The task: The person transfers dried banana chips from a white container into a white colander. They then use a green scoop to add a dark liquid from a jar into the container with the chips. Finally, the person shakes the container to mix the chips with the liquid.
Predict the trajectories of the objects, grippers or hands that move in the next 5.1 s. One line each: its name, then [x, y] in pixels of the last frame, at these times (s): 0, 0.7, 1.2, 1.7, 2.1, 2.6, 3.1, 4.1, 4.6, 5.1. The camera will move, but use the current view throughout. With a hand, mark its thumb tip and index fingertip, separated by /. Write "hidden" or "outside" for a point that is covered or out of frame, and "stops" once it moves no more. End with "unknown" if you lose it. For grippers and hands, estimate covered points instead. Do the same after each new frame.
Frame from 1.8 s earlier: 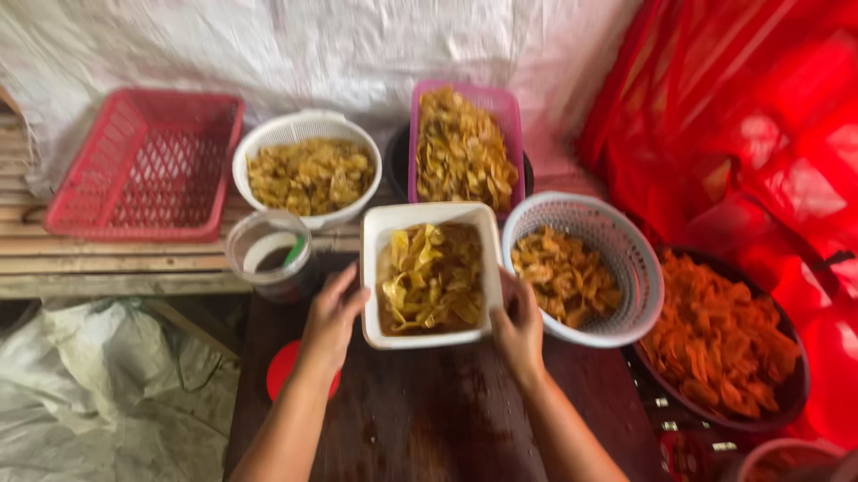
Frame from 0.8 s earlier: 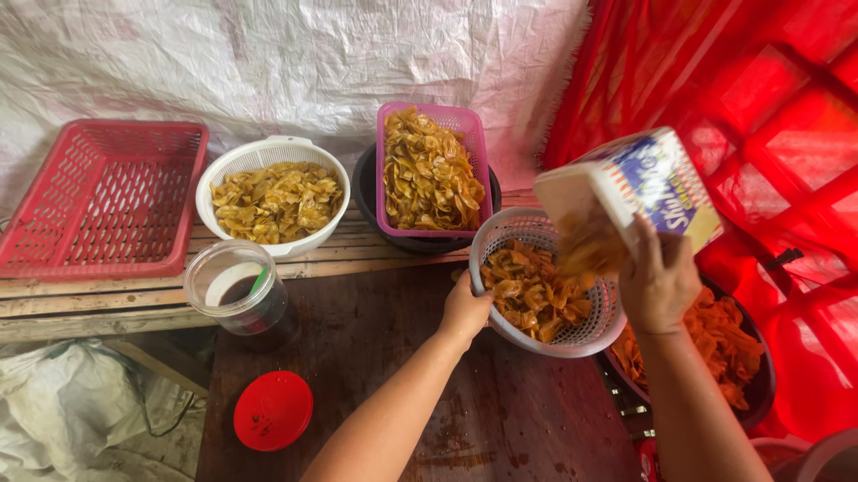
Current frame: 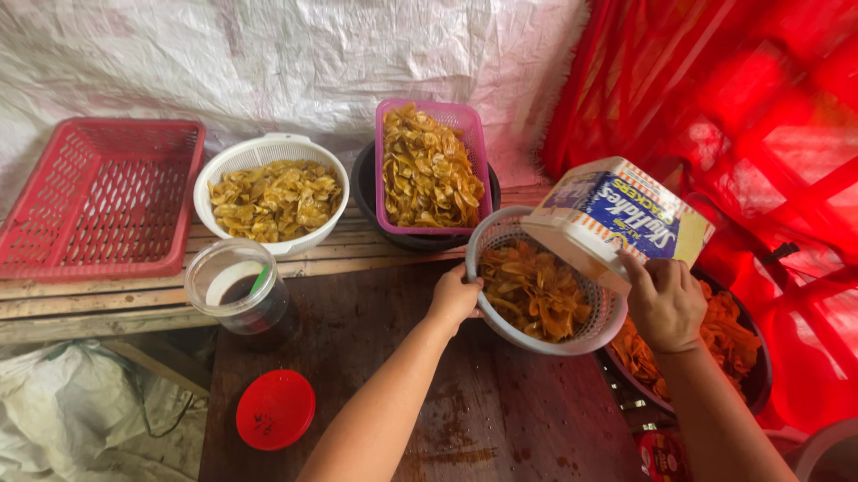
white square plastic cracker tub: [618, 224] [634, 226] [636, 227] [618, 207] [395, 277] [401, 301] stops
handful of banana chips: hidden hidden hidden hidden hidden hidden hidden hidden [683, 326] [726, 305]
left hand: [481, 280]/[482, 267] [480, 277]/[481, 266] [480, 279]/[474, 264] [454, 250]/[439, 239] [336, 297]/[323, 269] [347, 310]/[336, 284] [352, 310]/[341, 287] [351, 308]/[338, 284] stops
right hand: [648, 278]/[628, 256] [671, 280]/[653, 257] [678, 281]/[662, 257] [671, 255]/[696, 224] [464, 283]/[471, 256] [639, 315]/[697, 327] [610, 331]/[655, 314] [624, 339]/[656, 325] [660, 319]/[688, 309] [742, 288]/[758, 283]

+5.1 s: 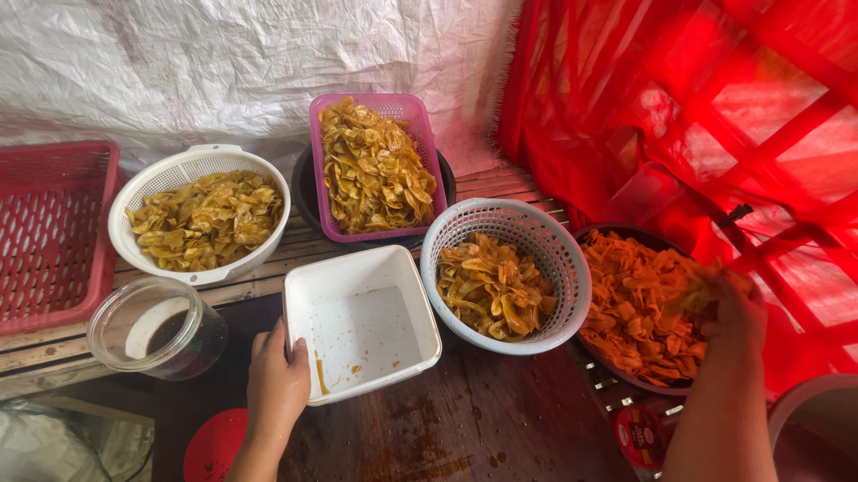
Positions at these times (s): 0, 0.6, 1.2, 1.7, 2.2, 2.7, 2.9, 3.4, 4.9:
handful of banana chips: [697, 291] [696, 236] [348, 328] [355, 337] stops
handful of banana chips: hidden hidden hidden hidden hidden hidden hidden [635, 287] [402, 276]
left hand: [300, 342]/[283, 317] [306, 336]/[287, 317] [300, 333]/[289, 316] [299, 334]/[287, 317] [298, 332]/[286, 315] [295, 335]/[284, 316] [294, 334]/[285, 316] [294, 331]/[286, 311] [298, 321]/[284, 308]
right hand: [712, 274]/[726, 266] [721, 221]/[733, 207] [342, 323]/[351, 284] [471, 248]/[457, 229] [437, 231]/[432, 227] [616, 248]/[664, 236] [613, 282]/[670, 274] [606, 298]/[653, 282] [387, 306]/[392, 252]

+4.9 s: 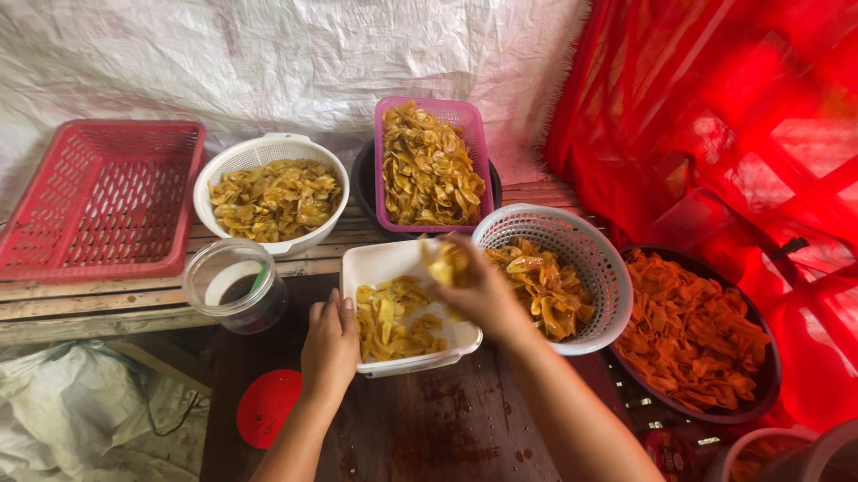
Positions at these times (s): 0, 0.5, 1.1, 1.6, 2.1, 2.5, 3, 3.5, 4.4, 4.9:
white square plastic cracker tub: [406, 307] [390, 315] stops
clear plastic jar of dark liquid: [236, 287] [235, 288] [269, 286] [275, 291] stops
green measuring scoop: [259, 280] [259, 280] [274, 311] [284, 305] [311, 288] [366, 262] [415, 293] [286, 288] [311, 272] [417, 295]
left hand: [349, 295]/[336, 283] [190, 266]/[179, 260] [240, 274]/[238, 261] [247, 272]/[247, 267] [245, 273]/[244, 264] [248, 269]/[247, 261] [248, 267]/[245, 259] [251, 266]/[250, 265] [244, 270]/[242, 259] [248, 270]/[244, 258]
right hand: [431, 288]/[439, 241] [368, 262]/[370, 247] [280, 298]/[283, 299] [296, 298]/[293, 299] [361, 277]/[362, 280] [424, 266]/[416, 268] [468, 320]/[449, 294] [323, 284]/[306, 269] [370, 253]/[365, 256] [454, 296]/[450, 286]

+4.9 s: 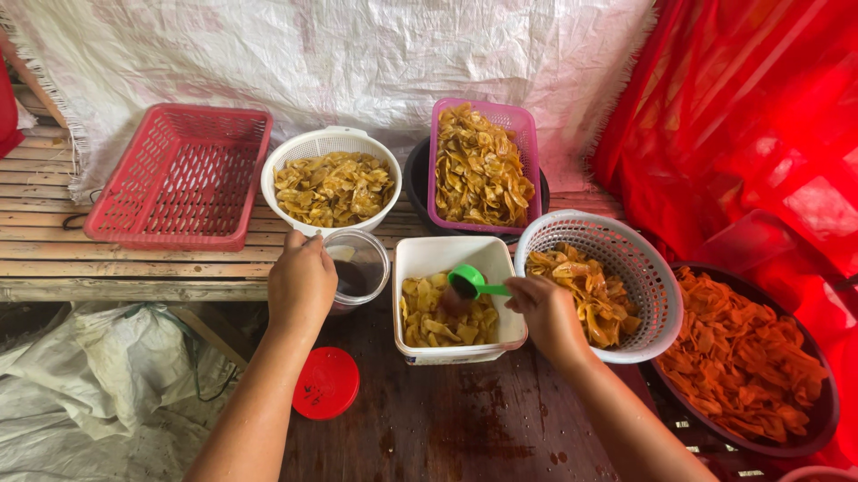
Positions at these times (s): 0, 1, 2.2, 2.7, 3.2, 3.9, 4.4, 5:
white square plastic cracker tub: [457, 300] [457, 300] [457, 300] [454, 295] [452, 295] [451, 255] [455, 275] [454, 281]
clear plastic jar of dark liquid: [351, 270] [337, 270] [317, 271] [326, 270] stops
green measuring scoop: [476, 284] [343, 267] [316, 263] stops
left hand: [323, 249]/[319, 238] [320, 254]/[317, 247] [286, 254]/[286, 245] [298, 241]/[270, 219] [368, 276]/[352, 247] [386, 265]/[388, 272] [389, 290]/[388, 275] [386, 303]/[384, 286]
right hand: [510, 289]/[505, 279] [384, 247]/[383, 244] [431, 263]/[429, 243] [502, 303]/[515, 284] [505, 316]/[520, 287] [516, 273]/[526, 233] [521, 302]/[525, 258] [523, 309]/[527, 265]

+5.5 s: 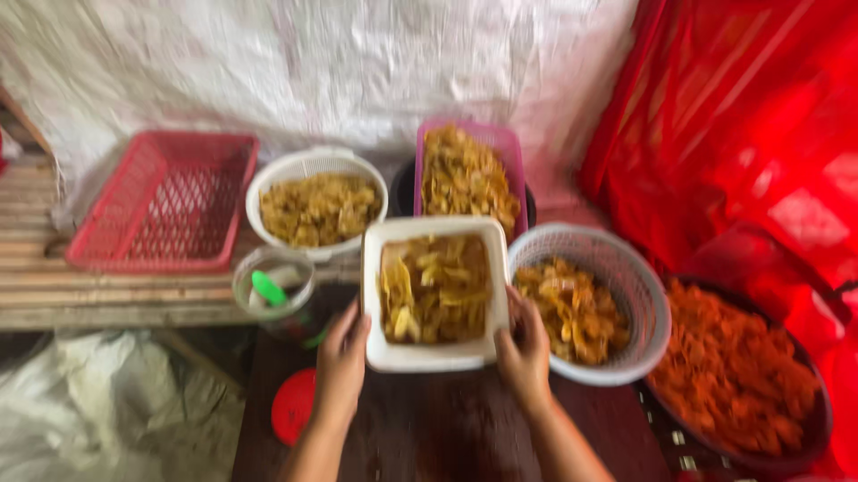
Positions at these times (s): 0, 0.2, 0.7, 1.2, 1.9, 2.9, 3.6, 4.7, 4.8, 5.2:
white square plastic cracker tub: [436, 293] [435, 310] [435, 308] [435, 306] [434, 296] [438, 298] [434, 304] [439, 302] [430, 296] [439, 297]
left hand: [368, 315]/[365, 297] [368, 316]/[365, 296] [365, 320]/[364, 301] [366, 316]/[363, 298] [364, 312]/[364, 295] [369, 310]/[369, 292] [368, 328]/[370, 316] [368, 313]/[364, 293] [370, 324]/[367, 312] [372, 308]/[368, 286]
right hand: [504, 320]/[507, 278] [501, 328]/[506, 285] [502, 331]/[507, 289] [503, 328]/[507, 286] [501, 318]/[505, 280] [506, 325]/[511, 288] [498, 336]/[498, 296] [503, 321]/[510, 282] [501, 338]/[506, 300] [505, 320]/[513, 279]

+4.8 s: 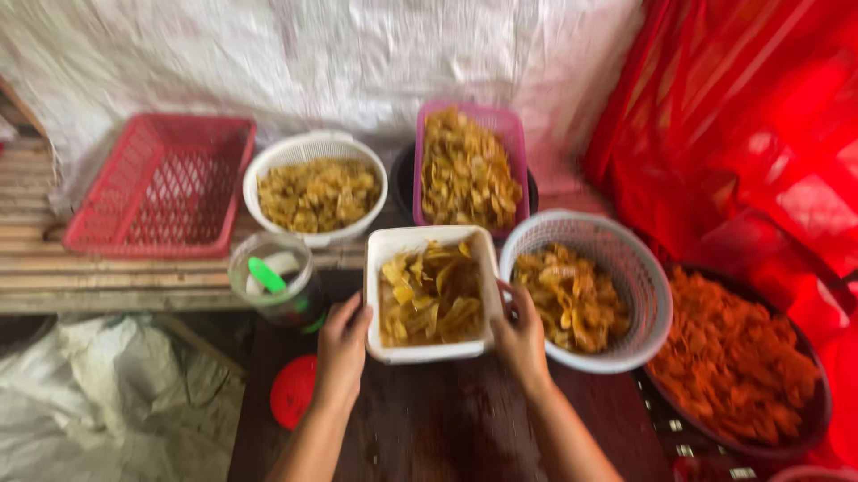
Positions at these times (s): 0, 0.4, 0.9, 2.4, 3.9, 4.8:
left hand: [371, 321]/[369, 309] [374, 305]/[370, 283] [372, 304]/[369, 285] [372, 316]/[368, 293] [369, 305]/[365, 282] [370, 315]/[370, 295]
right hand: [502, 335]/[507, 297] [507, 317]/[514, 277] [504, 318]/[510, 278] [504, 327]/[512, 285] [507, 317]/[513, 275] [500, 348]/[506, 300]

